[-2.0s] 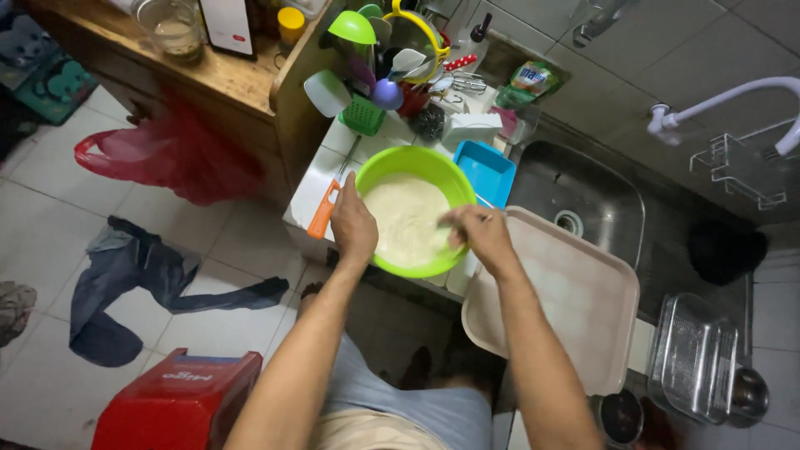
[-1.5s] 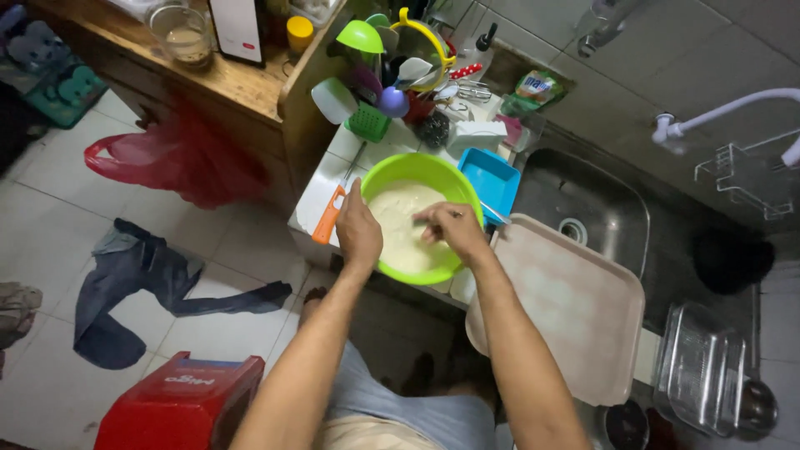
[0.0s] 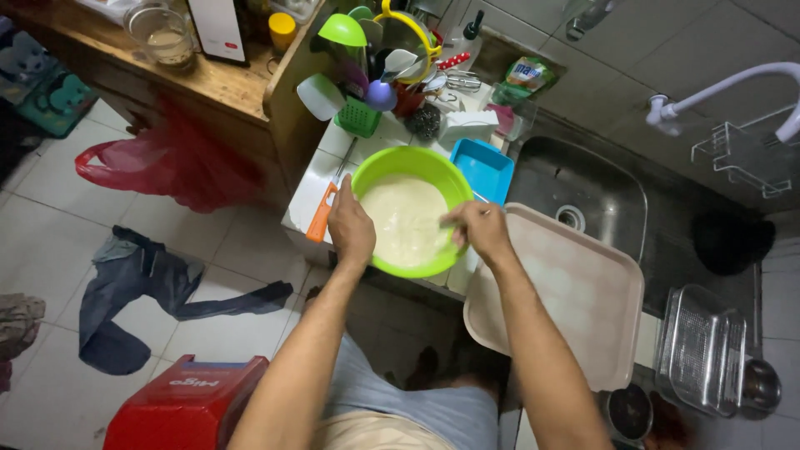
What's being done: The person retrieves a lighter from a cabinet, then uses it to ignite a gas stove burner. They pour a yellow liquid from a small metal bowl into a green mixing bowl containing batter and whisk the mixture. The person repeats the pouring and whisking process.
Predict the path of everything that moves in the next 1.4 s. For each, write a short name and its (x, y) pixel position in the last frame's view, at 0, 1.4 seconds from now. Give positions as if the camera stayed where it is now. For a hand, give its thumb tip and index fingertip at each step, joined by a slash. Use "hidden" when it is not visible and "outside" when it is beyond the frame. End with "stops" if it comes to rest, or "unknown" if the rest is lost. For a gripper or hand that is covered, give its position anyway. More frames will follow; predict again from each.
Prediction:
metal wire whisk: (440, 224) (377, 209)
left hand: (352, 200)/(350, 177) (370, 203)/(368, 190)
right hand: (461, 214)/(445, 216) (420, 289)/(414, 280)

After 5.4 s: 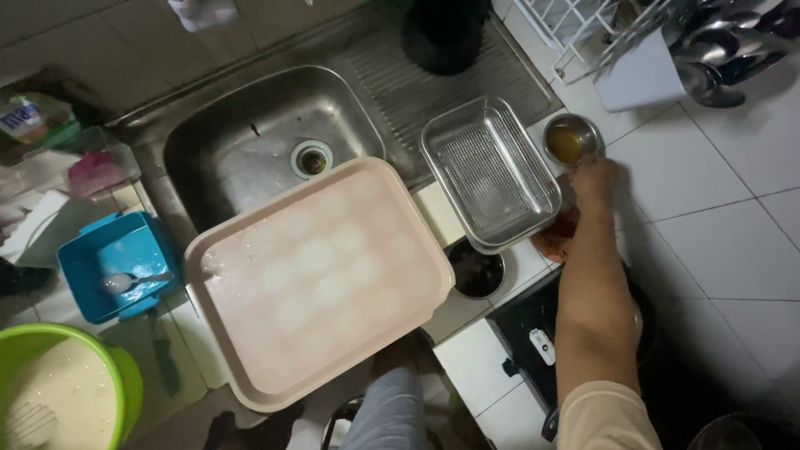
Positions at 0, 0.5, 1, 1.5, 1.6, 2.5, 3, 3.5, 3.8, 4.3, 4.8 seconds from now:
metal wire whisk: hidden hidden (17, 433) outside outside outside outside outside outside outside outside
small metal bowl of yellow liquid: (571, 140) (604, 173) (491, 288) (152, 402) (95, 411) outside outside outside outside outside outside
right hand: (587, 158)/(574, 164) (627, 189)/(610, 197) (543, 270)/(528, 276) (295, 318)/(292, 326) (249, 324)/(246, 327) (66, 342)/(68, 350) (34, 354)/(42, 362) (30, 358)/(37, 364) (24, 359)/(32, 365) (9, 369)/(21, 383) (14, 364)/(21, 372)

